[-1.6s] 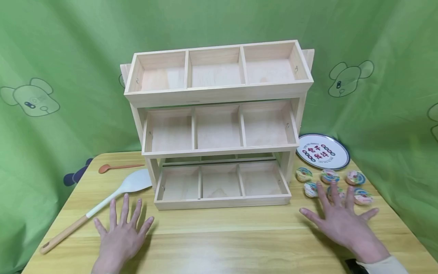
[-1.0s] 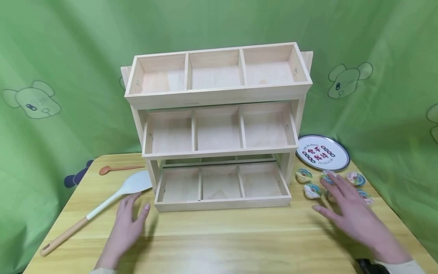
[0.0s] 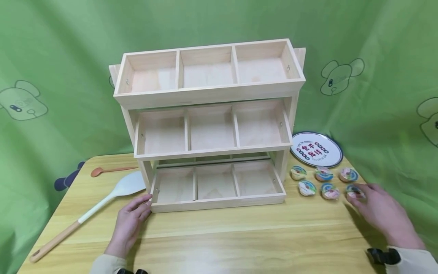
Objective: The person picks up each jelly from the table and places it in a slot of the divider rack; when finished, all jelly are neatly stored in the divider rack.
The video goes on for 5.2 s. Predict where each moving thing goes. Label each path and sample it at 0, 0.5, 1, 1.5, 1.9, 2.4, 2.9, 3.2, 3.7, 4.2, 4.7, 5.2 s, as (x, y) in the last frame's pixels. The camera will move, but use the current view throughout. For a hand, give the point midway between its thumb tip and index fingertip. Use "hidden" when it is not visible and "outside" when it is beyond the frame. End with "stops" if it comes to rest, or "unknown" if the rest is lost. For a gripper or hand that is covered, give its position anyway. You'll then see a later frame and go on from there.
pink jelly cup with rainbow lid: (355, 193) (352, 191) (350, 189) (328, 185) (312, 183) (295, 185) (279, 184) (272, 181) (260, 180) (249, 181) (243, 185) (231, 183)
right hand: (358, 189) (359, 190) (353, 187) (333, 184) (316, 182) (299, 184) (287, 183) (280, 180) (267, 179) (257, 180) (250, 185) (238, 183)

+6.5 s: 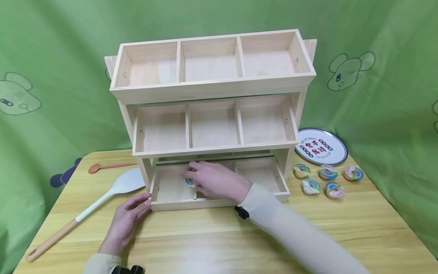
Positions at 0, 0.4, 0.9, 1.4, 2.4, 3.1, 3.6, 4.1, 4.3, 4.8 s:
pink jelly cup with rainbow lid: (190, 181) (175, 186) (165, 188) stops
right hand: (200, 183) (187, 187) (175, 187) (171, 190) (189, 183) (210, 184) (230, 184) (254, 182) (267, 181) (302, 182)

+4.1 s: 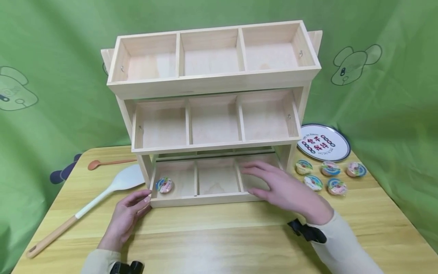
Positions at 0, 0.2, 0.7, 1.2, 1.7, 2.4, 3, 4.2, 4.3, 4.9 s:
pink jelly cup with rainbow lid: (337, 186) (337, 186) (337, 186) (337, 186) (337, 186) (335, 187) (331, 183) (293, 185) (290, 185) (274, 184)
right hand: (255, 179) (268, 178) (304, 179) (329, 181) (333, 182) (337, 183) (334, 181) (298, 186) (296, 186) (280, 184)

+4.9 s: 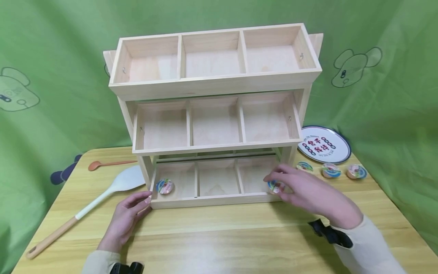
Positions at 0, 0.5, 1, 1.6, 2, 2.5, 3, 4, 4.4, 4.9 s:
pink jelly cup with rainbow lid: (274, 186) (251, 184) (232, 181) (206, 182) (193, 182) (184, 183) (181, 185) stops
right hand: (280, 186) (258, 182) (237, 180) (212, 182) (200, 181) (193, 182) (190, 185) (193, 184) (211, 182) (233, 180)

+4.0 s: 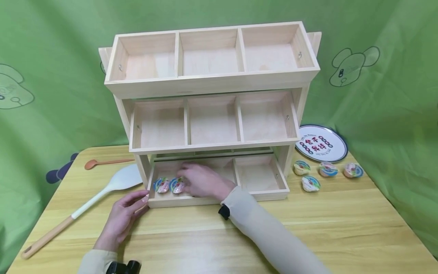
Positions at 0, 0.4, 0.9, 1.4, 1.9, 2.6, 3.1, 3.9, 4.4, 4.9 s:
right hand: (190, 183) (208, 181) (231, 179) (244, 182) (252, 182) (276, 181) (301, 178) (313, 183) stops

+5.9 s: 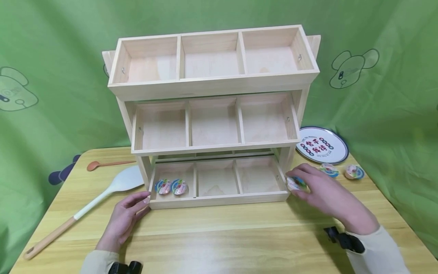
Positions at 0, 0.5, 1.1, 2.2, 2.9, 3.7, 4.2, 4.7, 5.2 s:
white jelly cup with rainbow lid: (296, 183) (277, 182) (257, 181) (219, 173) (205, 174) (207, 172) stops
right hand: (298, 182) (281, 182) (262, 180) (225, 174) (211, 174) (214, 172) (225, 173) (239, 176) (252, 179)

